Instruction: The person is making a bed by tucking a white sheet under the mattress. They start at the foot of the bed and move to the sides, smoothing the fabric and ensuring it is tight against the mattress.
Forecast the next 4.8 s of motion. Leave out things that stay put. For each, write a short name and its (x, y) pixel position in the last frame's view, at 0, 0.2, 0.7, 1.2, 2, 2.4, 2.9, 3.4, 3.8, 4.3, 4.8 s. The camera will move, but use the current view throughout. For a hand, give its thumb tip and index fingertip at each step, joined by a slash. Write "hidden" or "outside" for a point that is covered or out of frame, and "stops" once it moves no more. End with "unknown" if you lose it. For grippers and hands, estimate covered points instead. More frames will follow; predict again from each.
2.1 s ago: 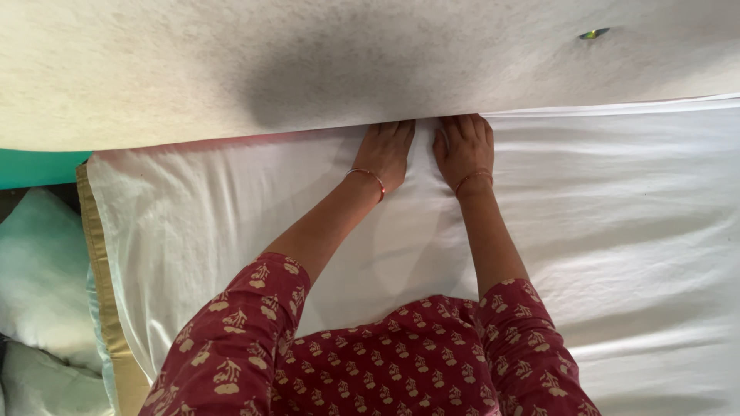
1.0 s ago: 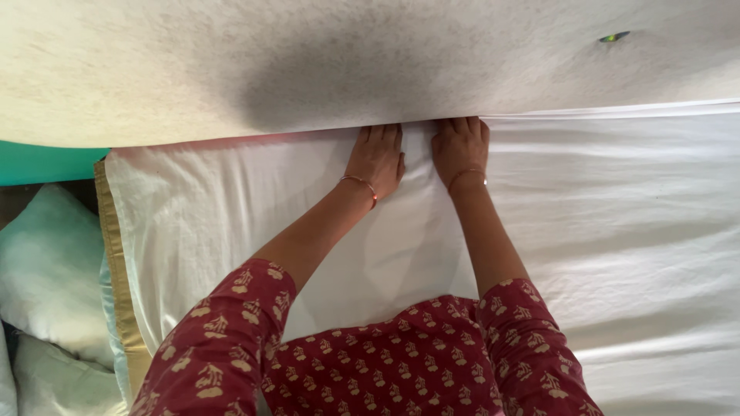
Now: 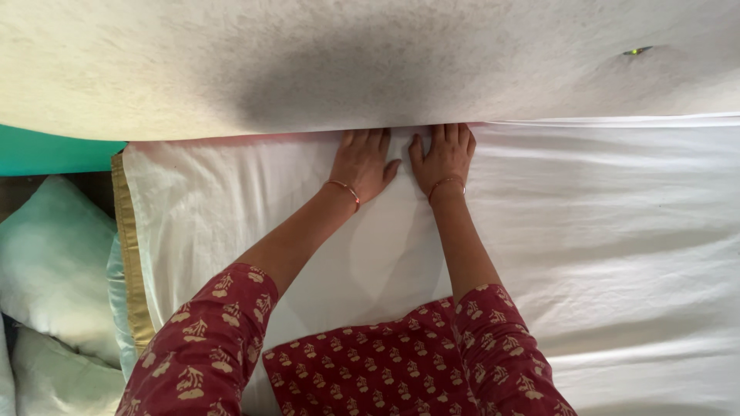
white bed sheet: (428, 254) (425, 254) (415, 257) (404, 261) (459, 254) (448, 254) (437, 252) (416, 250) (412, 249) (394, 248) (394, 253)
left hand: (396, 165)/(386, 129) (394, 161)/(382, 127) (384, 161)/(374, 128) (340, 157)/(336, 128) (337, 162)/(329, 131) (300, 162)/(292, 131) (268, 160)/(263, 128) (267, 161)/(262, 127) (247, 161)/(235, 133) (222, 160)/(215, 131) (177, 157)/(157, 131)
right hand: (415, 137)/(437, 117) (409, 144)/(419, 124) (396, 140)/(406, 125) (390, 149)/(391, 126) (361, 154)/(359, 126) (361, 156)/(361, 127) (364, 154)/(360, 127) (298, 144)/(319, 127) (299, 147)/(319, 130) (280, 162)/(268, 125) (281, 162)/(268, 127)

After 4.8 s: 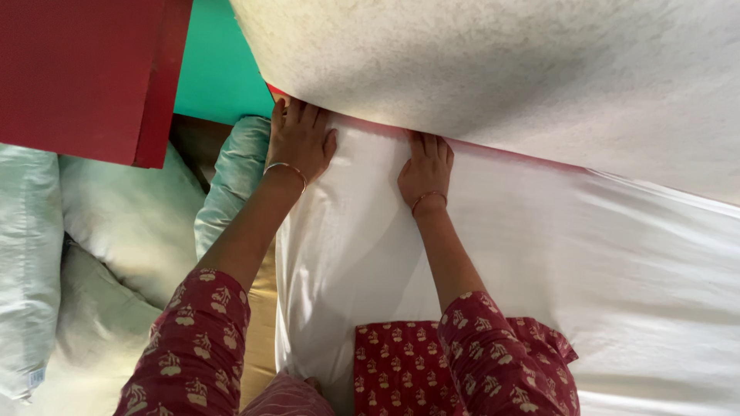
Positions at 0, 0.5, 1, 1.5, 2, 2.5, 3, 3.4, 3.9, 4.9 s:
white bed sheet: (509, 268) (522, 276) (525, 276) (534, 272) (538, 278) (598, 300) (580, 314) (460, 317) (431, 264) (436, 280)
left hand: (332, 134)/(320, 105) (366, 156)/(363, 117) (363, 154)/(359, 118) (362, 156)/(363, 119) (577, 223)/(596, 195) (567, 220)/(579, 189) (529, 233)/(536, 198) (403, 231)/(413, 195) (380, 189)/(395, 155) (433, 180)/(435, 153)
right hand: (413, 161)/(412, 127) (414, 161)/(415, 130) (572, 189)/(596, 176) (578, 180)/(599, 171) (583, 195)/(600, 183) (581, 205)/(593, 190) (539, 210)/(548, 192) (425, 209)/(442, 193) (447, 172)/(448, 165) (458, 179)/(466, 166)

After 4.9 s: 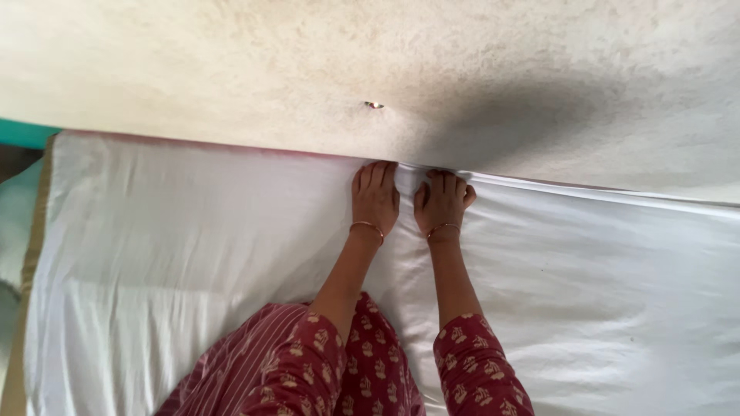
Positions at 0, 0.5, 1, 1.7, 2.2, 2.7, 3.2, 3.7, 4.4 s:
white bed sheet: (405, 283) (397, 272) (389, 268) (395, 274) (400, 279) stops
left hand: (394, 187)/(393, 163) (394, 182)/(392, 162) (397, 172)/(397, 165) (410, 185)/(405, 161) (409, 180)/(406, 166) (409, 185)/(422, 165) (412, 190)/(421, 166) (413, 188)/(413, 161) (413, 188)/(412, 163)
right hand: (424, 186)/(431, 174) (452, 174)/(460, 164) (445, 201)/(452, 195) (440, 176)/(455, 167) (440, 180)/(456, 169) (442, 173)/(449, 174) (438, 178)/(456, 170) (438, 186)/(459, 169) (438, 183)/(449, 169)

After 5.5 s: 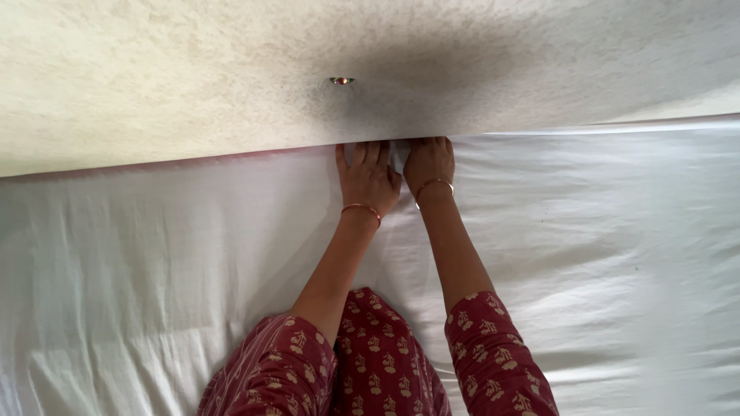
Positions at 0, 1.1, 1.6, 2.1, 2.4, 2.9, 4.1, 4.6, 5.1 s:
white bed sheet: (399, 266) (389, 267) (387, 268) (377, 267) (374, 269) (370, 267) (391, 268) (407, 265) (416, 266)
left hand: (392, 170)/(383, 139) (370, 168)/(362, 142) (361, 165)/(349, 141) (356, 166)/(343, 143) (351, 169)/(326, 146) (348, 174)/(342, 149) (354, 174)/(344, 144) (389, 179)/(392, 140) (407, 174)/(426, 145)
right hand: (413, 151)/(412, 135) (396, 157)/(393, 139) (390, 164)/(381, 140) (374, 165)/(377, 137) (377, 171)/(378, 140) (367, 168)/(363, 143) (394, 169)/(425, 136) (396, 157)/(420, 134) (440, 157)/(478, 128)

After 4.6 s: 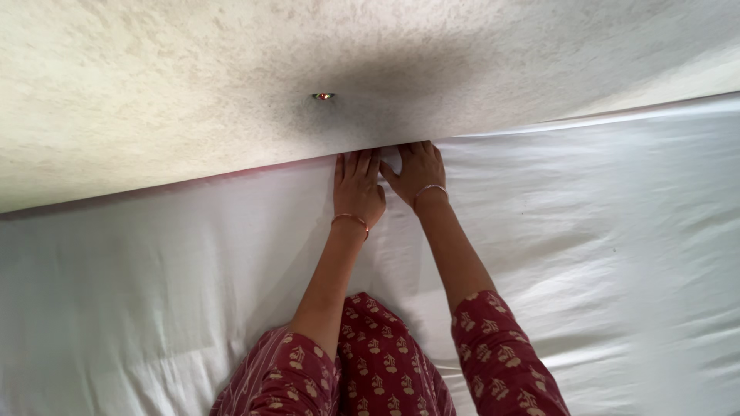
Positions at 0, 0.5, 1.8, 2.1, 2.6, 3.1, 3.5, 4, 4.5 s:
white bed sheet: (399, 266) (407, 266) (427, 261) (429, 262) (431, 263) (431, 264) (435, 262) (439, 260) (450, 254)
left hand: (374, 184)/(374, 148) (391, 178)/(406, 150) (433, 157)/(435, 145) (432, 159)/(438, 141) (432, 156)/(435, 145) (430, 163)/(438, 144) (433, 158)/(440, 138) (435, 174)/(450, 138) (438, 160)/(446, 138)
right hand: (379, 163)/(400, 140) (421, 160)/(454, 130) (435, 163)/(453, 129) (433, 162)/(457, 130) (432, 158)/(457, 127) (442, 153)/(459, 128) (442, 153)/(470, 125) (444, 159)/(477, 130) (456, 147)/(469, 129)

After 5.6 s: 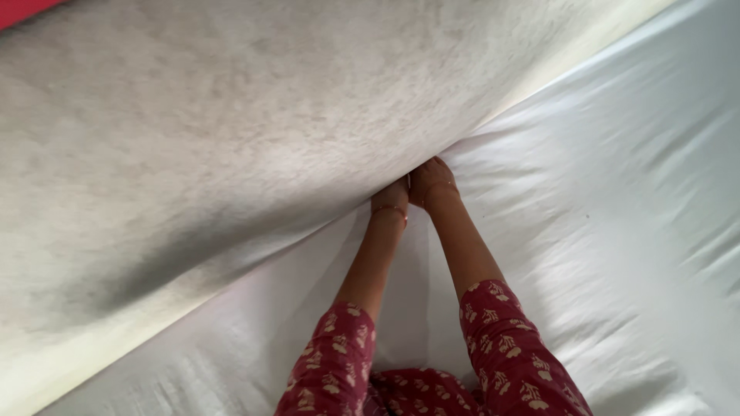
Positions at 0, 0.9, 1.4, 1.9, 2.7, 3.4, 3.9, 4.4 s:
white bed sheet: (422, 277) (464, 257) (467, 255) (469, 250) (470, 252) (464, 256) (460, 261) (452, 269)
left hand: (400, 161)/(394, 158) (428, 176)/(425, 149) (431, 182)/(432, 144) (432, 168)/(428, 149) (434, 159)/(432, 147) (425, 165)/(425, 149) (412, 189)/(395, 168) (411, 196)/(395, 173)
right hand: (408, 182)/(409, 170) (431, 173)/(454, 133) (439, 167)/(450, 135) (443, 163)/(444, 134) (444, 165)/(448, 135) (436, 162)/(436, 149) (430, 170)/(416, 156) (424, 179)/(413, 163)

